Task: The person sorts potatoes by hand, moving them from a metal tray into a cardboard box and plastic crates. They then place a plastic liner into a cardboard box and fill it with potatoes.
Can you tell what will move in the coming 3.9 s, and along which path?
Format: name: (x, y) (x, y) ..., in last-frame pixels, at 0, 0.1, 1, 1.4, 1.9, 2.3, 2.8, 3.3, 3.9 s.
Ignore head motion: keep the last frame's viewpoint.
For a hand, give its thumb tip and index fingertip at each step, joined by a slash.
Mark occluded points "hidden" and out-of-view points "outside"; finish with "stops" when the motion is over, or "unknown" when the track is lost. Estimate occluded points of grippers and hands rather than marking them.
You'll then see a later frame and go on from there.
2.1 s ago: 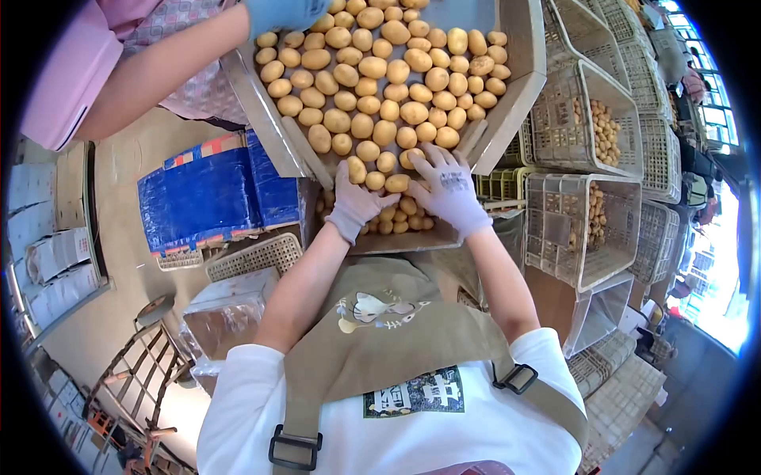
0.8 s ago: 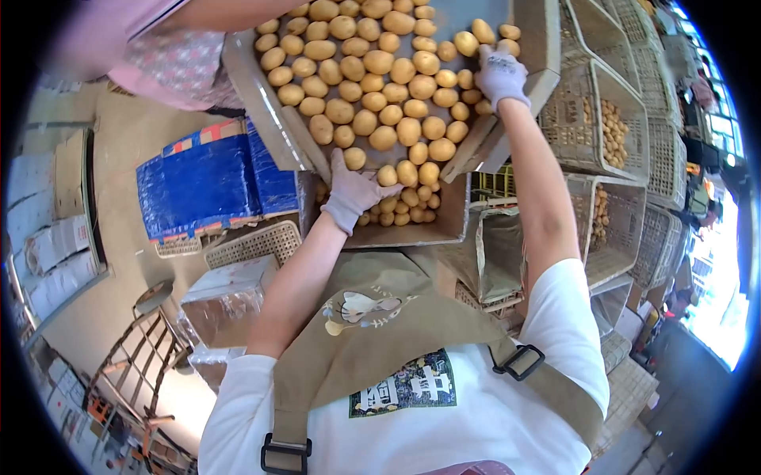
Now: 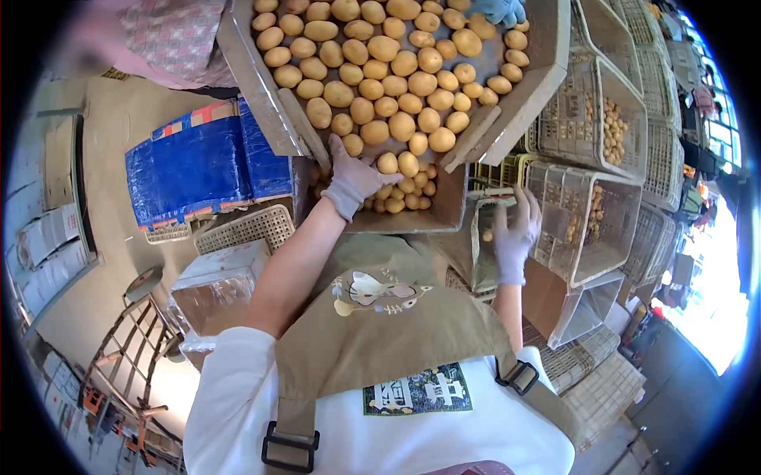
large yellow potato: (466, 43) (466, 43) (468, 53) (469, 55) (526, 117) (620, 309) hidden hidden hidden
left hand: (340, 130)/(371, 130) (344, 132)/(373, 128) (334, 134)/(374, 128) (334, 136)/(374, 132) (338, 134)/(371, 128) (334, 134)/(378, 147) (337, 140)/(371, 138) (336, 139)/(378, 123) (339, 137)/(384, 132)
right hand: (499, 208)/(513, 187) (470, 175)/(480, 149) (460, 60)/(486, 50) (460, 59)/(479, 52) (520, 115)/(504, 85) (606, 288)/(605, 275) (466, 189)/(470, 170) (411, 163)/(407, 137) (427, 114)/(427, 104)

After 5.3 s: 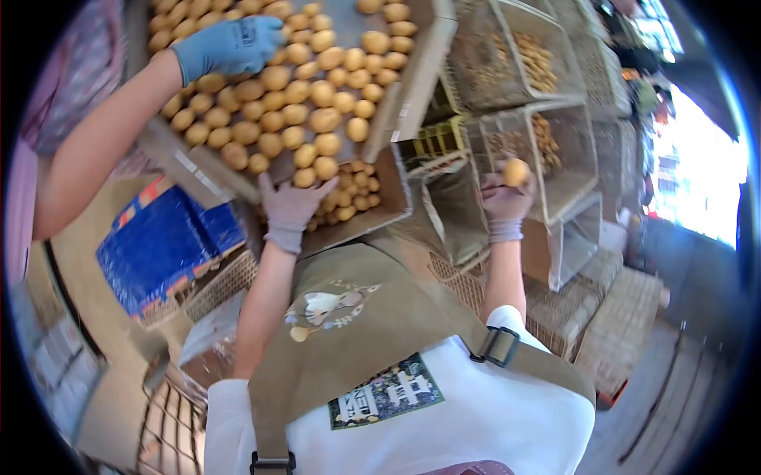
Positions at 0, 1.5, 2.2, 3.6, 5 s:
left hand: (270, 169)/(297, 152) (261, 171)/(289, 149) (253, 176)/(288, 154) (256, 175)/(293, 151) (266, 170)/(300, 150)
right hand: (534, 177)/(513, 160) (474, 117)/(477, 96) (341, 36)/(347, 21) (341, 55)/(328, 37) (314, 101)/(307, 92)

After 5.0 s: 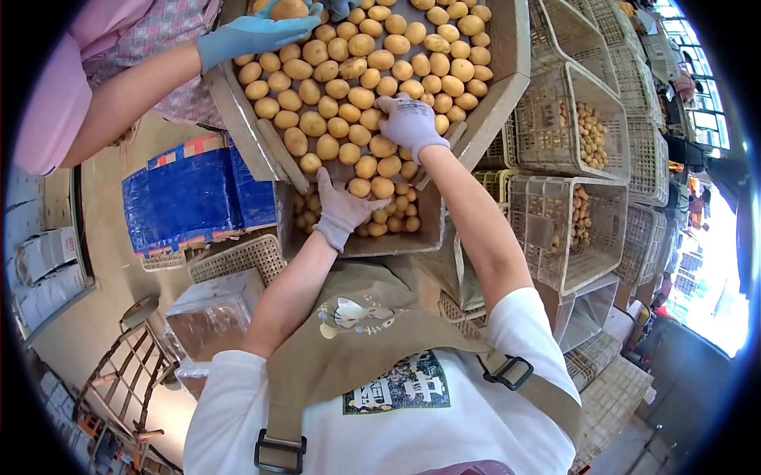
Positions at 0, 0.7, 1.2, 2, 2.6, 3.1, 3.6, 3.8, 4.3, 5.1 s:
large oval yellow potato: hidden hidden hidden (415, 167) (503, 209) hidden hidden hidden hidden hidden
left hand: (321, 165)/(358, 157) (318, 165)/(361, 153) (316, 166)/(360, 146) (323, 163)/(367, 163) (324, 161)/(365, 157) (330, 157)/(374, 153) (315, 163)/(360, 153) stops
right hand: (386, 116)/(381, 106) (425, 147)/(416, 132) (537, 113)/(548, 95) (404, 173)/(404, 162) (511, 211)/(516, 194) (492, 176)/(504, 157) (439, 135)/(427, 109) (542, 115)/(554, 98) (379, 114)/(377, 97) (406, 83)/(418, 61)

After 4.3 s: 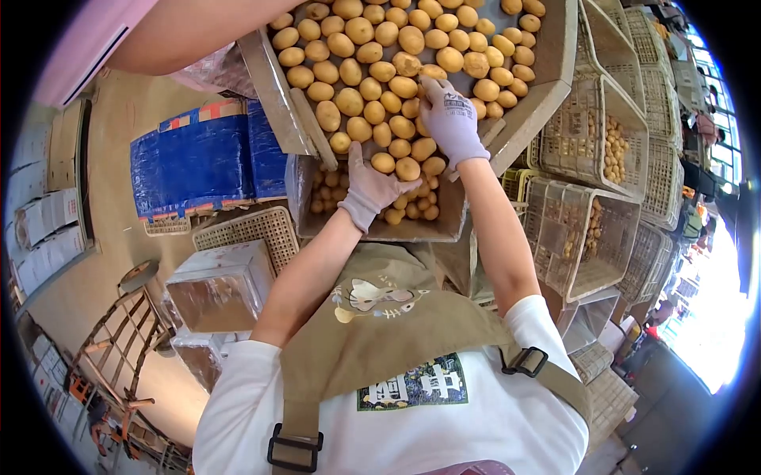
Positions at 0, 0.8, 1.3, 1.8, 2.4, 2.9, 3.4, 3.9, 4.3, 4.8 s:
left hand: (353, 140)/(396, 135) (355, 137)/(396, 132) (354, 139)/(396, 131) (357, 140)/(399, 137) (357, 139)/(400, 132) (380, 190)/(381, 160) (336, 140)/(375, 138) (336, 140)/(373, 136) (353, 144)/(372, 144) (343, 143)/(372, 139)
right hand: (423, 99)/(422, 81) (453, 71)/(468, 51) (468, 86)/(476, 68) unknown

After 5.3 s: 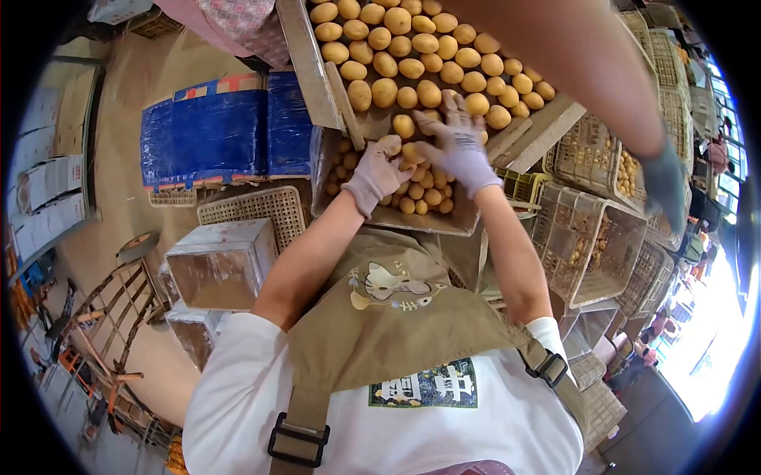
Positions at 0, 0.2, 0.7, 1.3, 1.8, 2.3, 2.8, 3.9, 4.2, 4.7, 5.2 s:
left hand: (392, 137)/(406, 132) (373, 120)/(409, 122) (368, 121)/(406, 121) (387, 129)/(402, 132) (378, 128)/(414, 134) (377, 127)/(424, 138) (375, 129)/(409, 125) (390, 121)/(422, 134) (390, 129)/(421, 133) (386, 124)/(408, 127) (380, 125)/(405, 127)
right hand: (420, 147)/(418, 114) (404, 123)/(401, 102) (437, 151)/(436, 112) (460, 117)/(464, 103) (419, 150)/(421, 123) (464, 145)/(457, 128) (379, 126)/(382, 101) (617, 326)/(633, 336) (530, 213)/(548, 188) (440, 147)/(446, 115) (455, 145)/(457, 125)

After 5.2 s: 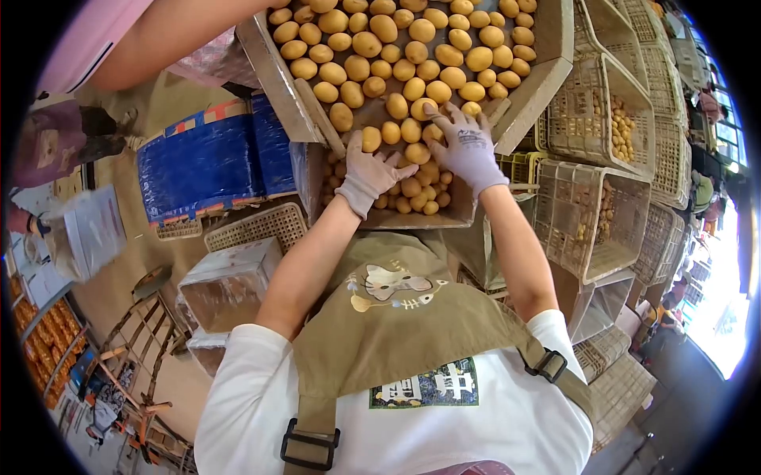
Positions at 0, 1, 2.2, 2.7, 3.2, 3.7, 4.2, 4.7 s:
small brownish potato: hidden hidden (473, 73) (640, 91) hidden hidden hidden hidden
left hand: (359, 130)/(384, 128) (352, 122)/(384, 122) (352, 127)/(394, 123) (360, 129)/(397, 123) (347, 124)/(389, 121) (351, 126)/(391, 121) (357, 130)/(385, 117) (371, 128)/(412, 119)
right hand: (434, 137)/(434, 117) (415, 149)/(413, 121) (486, 79)/(479, 66) (542, 90)/(548, 60) (430, 91)/(442, 62) (414, 151)/(405, 117) (475, 127)/(474, 115) (424, 161)/(423, 144)

